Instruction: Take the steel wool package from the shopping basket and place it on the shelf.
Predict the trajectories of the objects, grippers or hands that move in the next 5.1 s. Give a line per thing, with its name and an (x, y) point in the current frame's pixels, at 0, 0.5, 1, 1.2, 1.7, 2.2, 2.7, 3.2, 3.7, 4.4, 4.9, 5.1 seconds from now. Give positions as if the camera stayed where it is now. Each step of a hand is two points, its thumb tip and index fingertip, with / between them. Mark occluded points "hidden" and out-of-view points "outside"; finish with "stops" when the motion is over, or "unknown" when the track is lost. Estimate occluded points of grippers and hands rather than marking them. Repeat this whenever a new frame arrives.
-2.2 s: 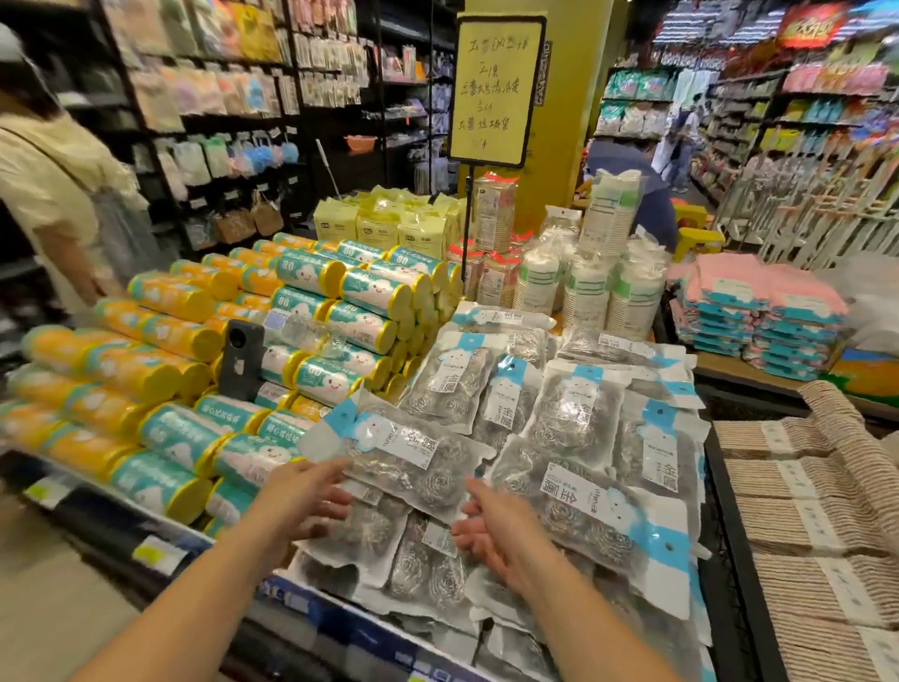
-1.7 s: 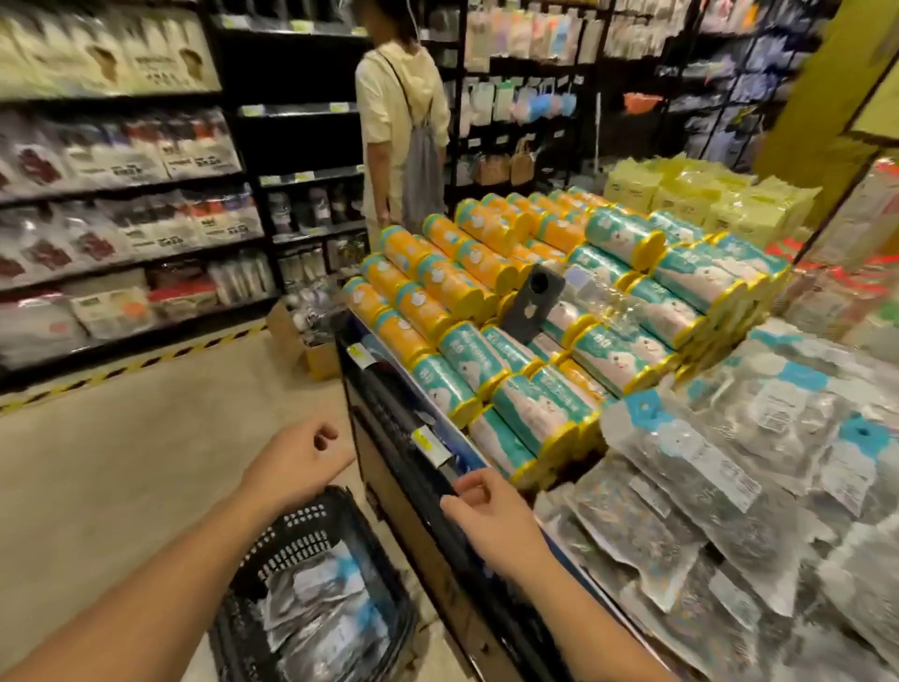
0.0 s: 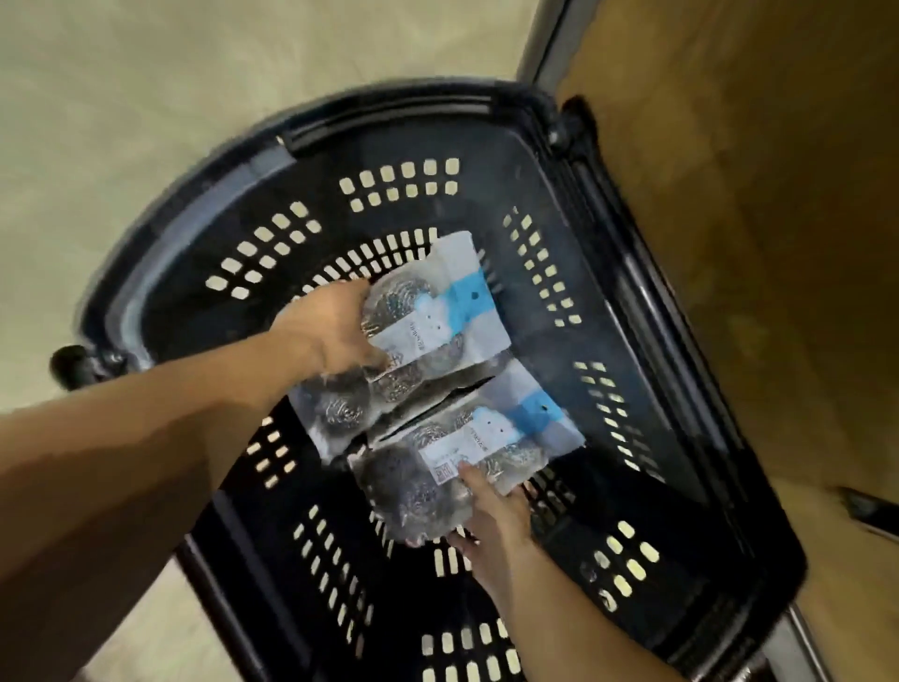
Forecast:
steel wool package with blue tab: (464, 453) (543, 603) hidden hidden hidden hidden hidden hidden hidden hidden hidden hidden
right hand: (454, 469)/(479, 473) outside unknown

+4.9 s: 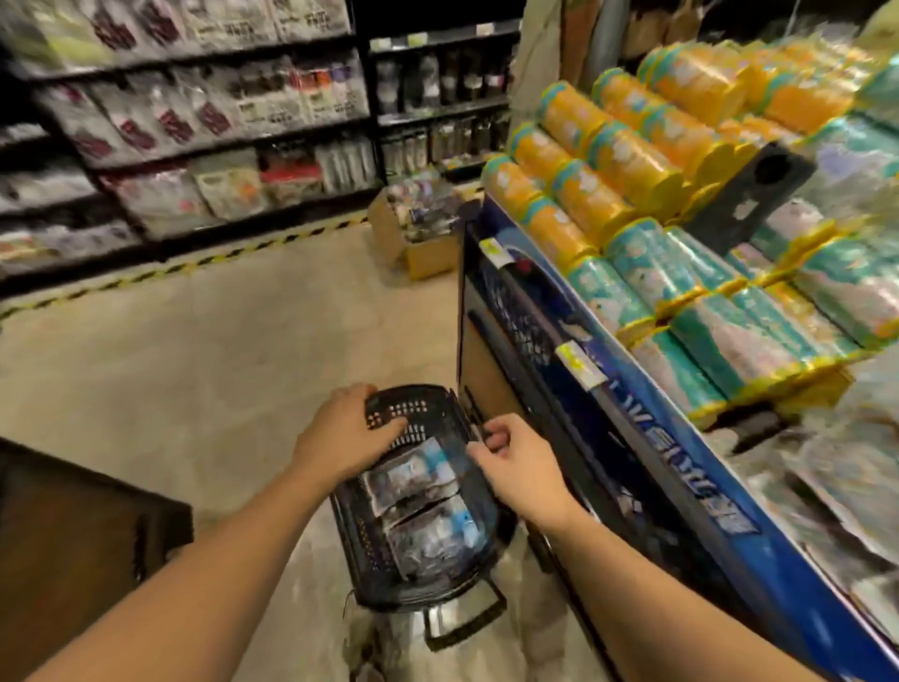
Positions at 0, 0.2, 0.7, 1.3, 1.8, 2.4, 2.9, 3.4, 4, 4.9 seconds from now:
steel wool package with blue tab: (407, 475) (407, 475) (407, 475) (412, 477) (403, 468) (346, 356) (674, 194) outside outside outside
steel wool package with blue tab: (433, 537) (433, 537) (433, 537) (430, 537) (430, 526) (429, 439) (792, 402) hidden outside outside
left hand: (408, 421)/(381, 397) (364, 416)/(349, 407) (394, 447)/(382, 441) (408, 484)/(394, 460) (403, 472)/(396, 459) (351, 360)/(349, 345) (730, 199)/(650, 165) outside outside outside
right hand: (466, 442)/(484, 433) (420, 469)/(441, 468) (420, 517)/(443, 540) (427, 535)/(430, 556) (423, 524)/(434, 531) (409, 404)/(415, 403) (870, 374)/(851, 366) unknown

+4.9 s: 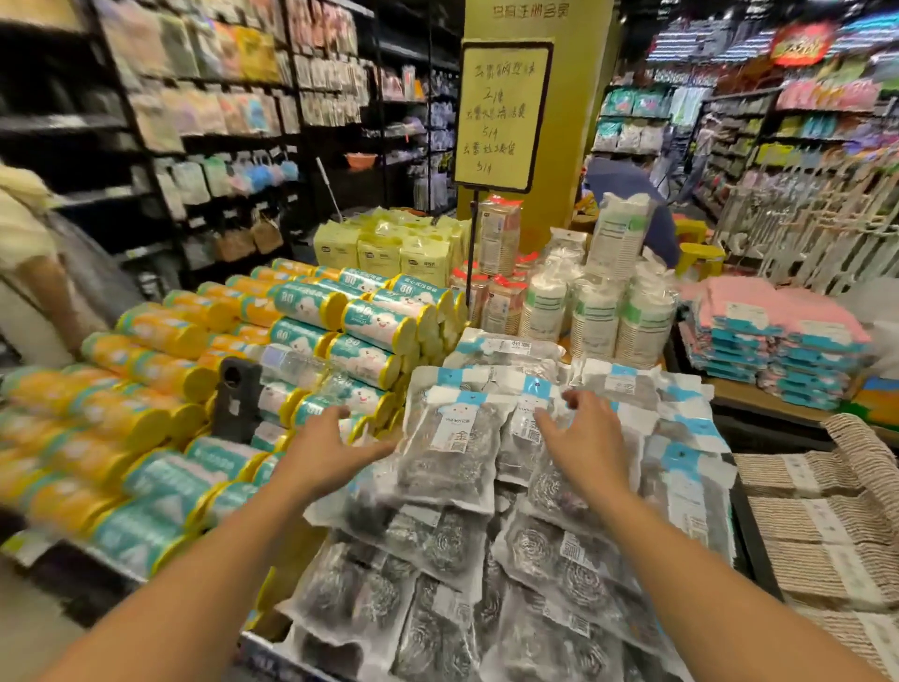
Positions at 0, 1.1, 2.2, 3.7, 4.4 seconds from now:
steel wool package with blue tab: hidden outside outside (588, 515) (541, 459)
left hand: (398, 439)/(350, 408) outside outside (420, 635)/(414, 573) (428, 653)/(413, 593)
right hand: (535, 404)/(561, 393) outside outside (624, 465)/(629, 463) (561, 413)/(580, 441)

